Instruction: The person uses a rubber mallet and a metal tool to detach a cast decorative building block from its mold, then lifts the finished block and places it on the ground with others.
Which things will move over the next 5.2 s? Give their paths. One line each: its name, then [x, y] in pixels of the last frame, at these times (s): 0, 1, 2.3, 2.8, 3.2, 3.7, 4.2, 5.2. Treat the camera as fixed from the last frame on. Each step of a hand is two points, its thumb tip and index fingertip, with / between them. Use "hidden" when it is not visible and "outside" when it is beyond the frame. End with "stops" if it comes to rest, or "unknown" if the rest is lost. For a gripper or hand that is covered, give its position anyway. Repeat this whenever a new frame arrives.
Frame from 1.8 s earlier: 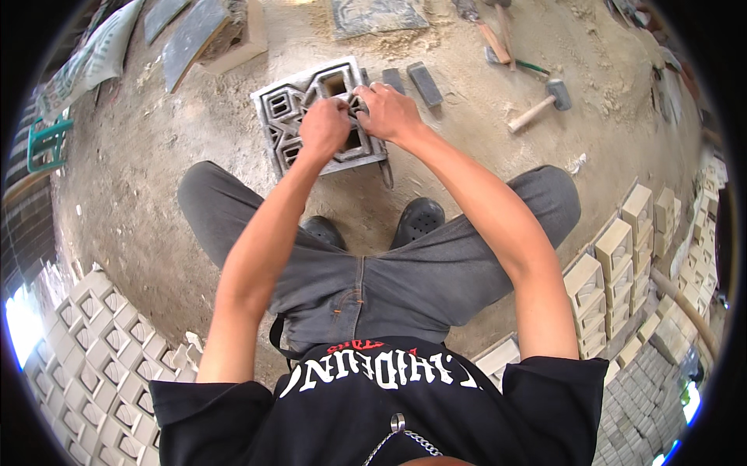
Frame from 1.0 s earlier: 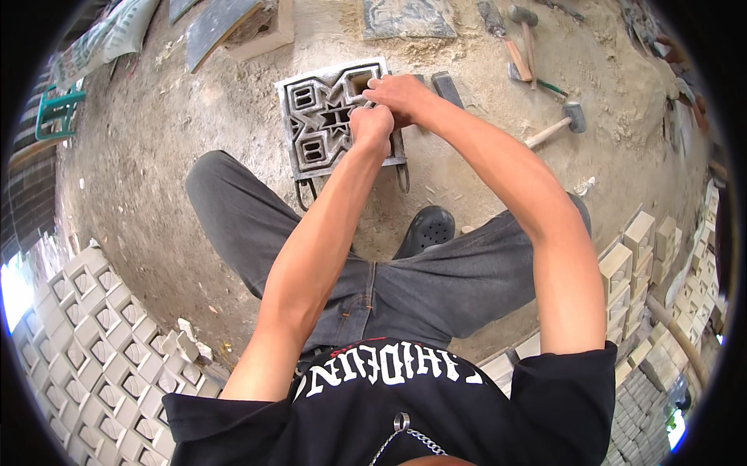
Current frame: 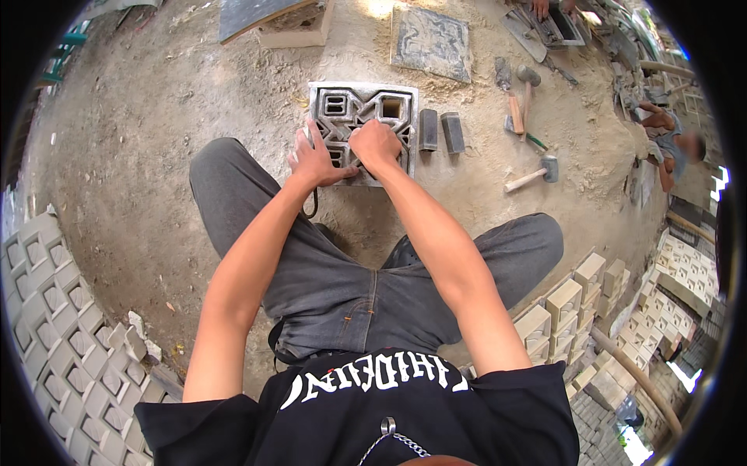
left hand: [357, 171]/[308, 121] [371, 180]/[322, 127] [367, 185]/[310, 136] [359, 186]/[304, 137] [356, 187]/[305, 137] [355, 184]/[303, 136] [364, 156]/[310, 123] [410, 124]/[394, 89]
right hand: [360, 135]/[369, 139] [371, 136]/[380, 147] [357, 112]/[364, 121] [347, 129]/[351, 140] [367, 137]/[369, 141] [364, 135]/[367, 143] [366, 134]/[375, 140] outside

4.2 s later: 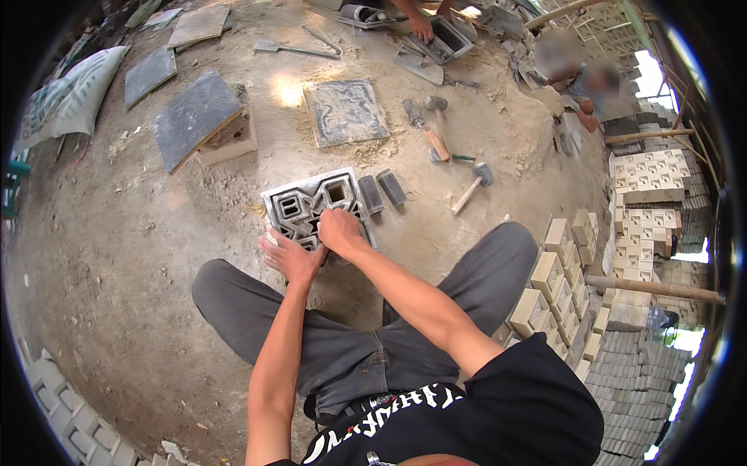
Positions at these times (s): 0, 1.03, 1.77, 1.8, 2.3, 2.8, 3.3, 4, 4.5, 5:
hooked metal rod: [322, 40] [322, 38] [415, 124] [418, 139] [380, 234] [397, 234] [369, 247] [359, 212] [354, 210] [430, 198]
triangular metal mold insert: hidden hidden [352, 211] [352, 211] [352, 211] [352, 211] [352, 211] [358, 212] [355, 214] [401, 202]
left hand: [325, 241]/[268, 229] [352, 199]/[327, 173] [314, 167]/[310, 163] [307, 165]/[305, 164] [403, 246]/[397, 250] [395, 255]/[382, 256] [361, 241]/[337, 198] [365, 242]/[344, 200] [364, 243]/[343, 201] [396, 209]/[389, 189]
right hand: [318, 222]/[327, 223] [336, 59]/[335, 59] [400, 74]/[396, 78] [395, 88]/[392, 93] [376, 189]/[367, 190] [397, 219]/[393, 224] [373, 232]/[373, 222] [375, 210]/[376, 209] [382, 203]/[387, 202] [455, 186]/[445, 185]

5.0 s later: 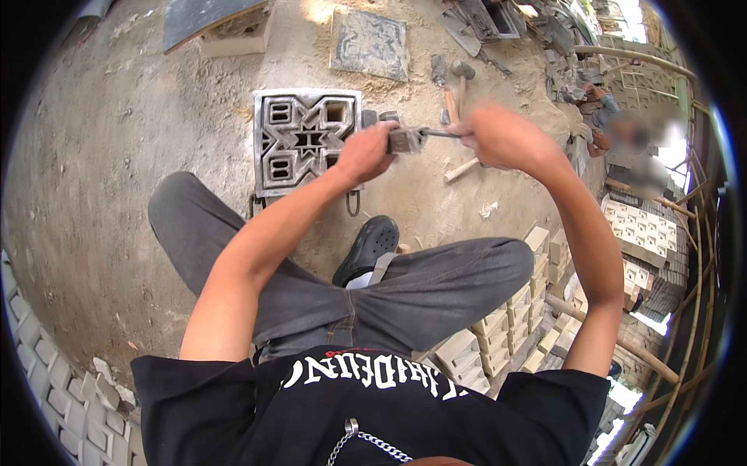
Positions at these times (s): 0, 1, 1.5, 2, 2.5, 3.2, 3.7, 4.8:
hooked metal rod: [453, 134] [474, 151] [386, 146] [341, 134] [326, 137] [328, 134] [327, 131] [342, 107]
triangular metal mold insert: [405, 141] [405, 156] [398, 163] stops
star-shaped metal mold insert: [308, 141] [308, 141] [308, 141] [308, 141] [308, 141] [308, 143] [312, 141] [330, 120]
left hand: [394, 151]/[394, 127] [400, 168]/[393, 159] [363, 202]/[357, 187] [324, 157]/[303, 111] [326, 155]/[311, 113] [326, 155]/[304, 111] [327, 161]/[302, 109] [345, 146]/[314, 96]
right hand: [473, 141]/[461, 138] [478, 161]/[477, 151] [404, 159]/[394, 145] [344, 140]/[337, 139] [331, 147]/[333, 143] [338, 145]/[333, 138] [336, 137]/[337, 134] [392, 89]/[379, 89]

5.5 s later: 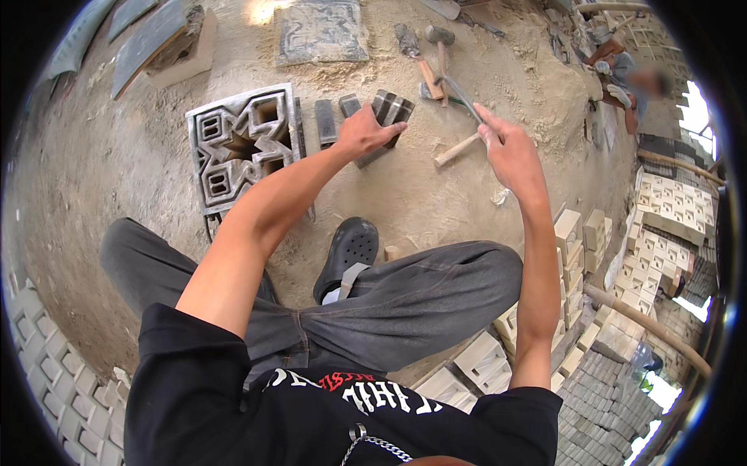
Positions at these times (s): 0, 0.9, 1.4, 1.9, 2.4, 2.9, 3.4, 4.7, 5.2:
hooked metal rod: [473, 112] [452, 117] [289, 132] [244, 117] [246, 130] [222, 115] [177, 98] [435, 147] [413, 155]
star-shaped metal mold insert: [391, 113] [385, 97] stops
rectangular metal mold insert: [211, 126] [211, 126] [211, 126] [211, 126] [211, 126] [198, 127] [164, 127] [392, 129] [371, 142]
left hand: [407, 127]/[369, 115] [331, 157]/[292, 121] [267, 157]/[200, 151] [264, 139]/[204, 143] [262, 142]/[206, 144] [263, 140]/[204, 142] [257, 139]/[200, 142] [400, 154]/[406, 112] [389, 145]/[383, 122]
right hand: [486, 126]/[482, 107] [468, 135]/[460, 115] [311, 140]/[295, 127] [250, 125]/[247, 115] [253, 143]/[249, 125] [234, 111]/[248, 111] [198, 61]/[218, 56] [444, 152]/[433, 145] [423, 163]/[419, 152]

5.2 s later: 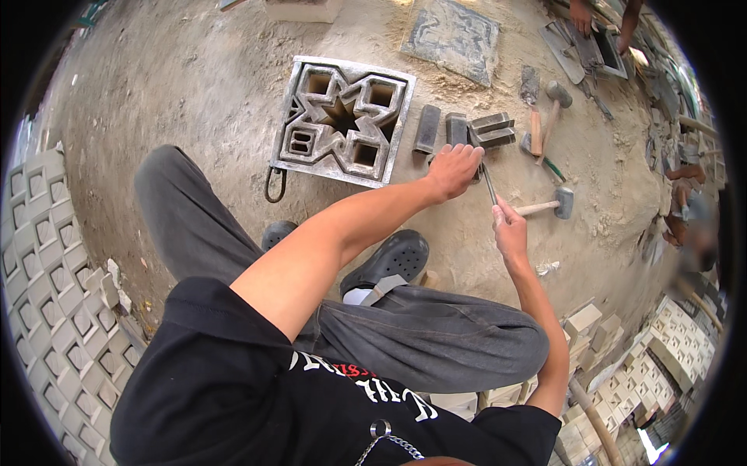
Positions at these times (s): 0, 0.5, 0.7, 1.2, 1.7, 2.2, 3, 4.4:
hooked metal rod: [493, 196] [511, 188] [507, 176] [408, 147] [338, 145] [335, 156] [297, 129] [569, 179]
rectangular metal mold insert: [461, 167] [449, 164] [446, 166] stops
rectangular metal mold insert: [300, 141] [300, 141] [300, 141] [300, 141] [300, 141] [300, 141] [280, 140] [483, 204]
left hand: [475, 176]/[479, 153] [464, 167]/[460, 146] [457, 179]/[456, 160] [340, 168]/[317, 130] [331, 170]/[288, 111] [332, 172]/[323, 98] [331, 159]/[326, 108] [484, 211]/[483, 200]
right hand: [498, 208]/[499, 196] [510, 200]/[511, 189] [510, 193]/[510, 180] [426, 158]/[416, 138] [348, 158]/[345, 142] [342, 165]/[342, 157] [320, 139]/[339, 138] [565, 198]/[571, 183]

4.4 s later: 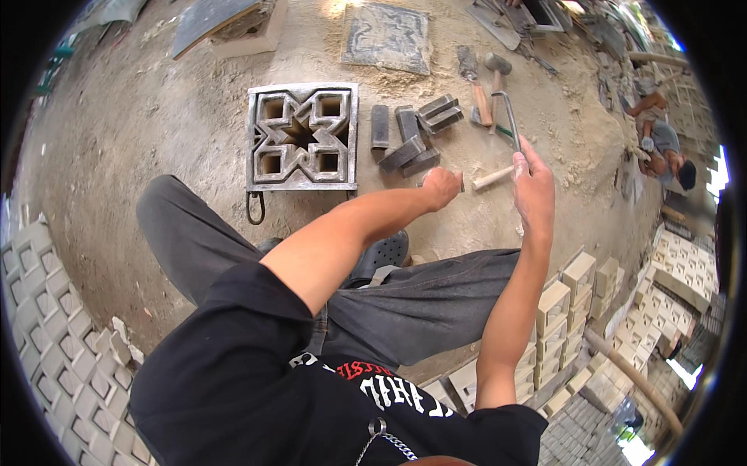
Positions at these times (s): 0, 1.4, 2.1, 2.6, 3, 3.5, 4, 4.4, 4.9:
hooked metal rod: [516, 137] [284, 146] [291, 139] [295, 115] [271, 120] [250, 117] [216, 113] [449, 111] [490, 176]
rectangular metal mold insert: [448, 183] [433, 187] stops
triangular metal mold insert: [259, 136] [259, 136] [259, 136] [259, 136] [258, 142] [237, 136] [204, 126] [379, 103] [478, 151]
left hand: [452, 189]/[448, 179] [302, 153]/[258, 129] [302, 152]/[258, 126] [302, 151]/[258, 126] [303, 150]/[257, 122] [301, 146]/[276, 124] [284, 132]/[263, 115] [269, 122]/[262, 108] [241, 101]/[235, 92]
right hand: [516, 155]/[520, 141] [300, 172]/[292, 147] [301, 139]/[300, 135] [308, 101]/[305, 100] [282, 101]/[286, 98] [253, 137]/[255, 127] [229, 88]/[241, 79] [478, 118]/[483, 115] [491, 191]/[485, 190]

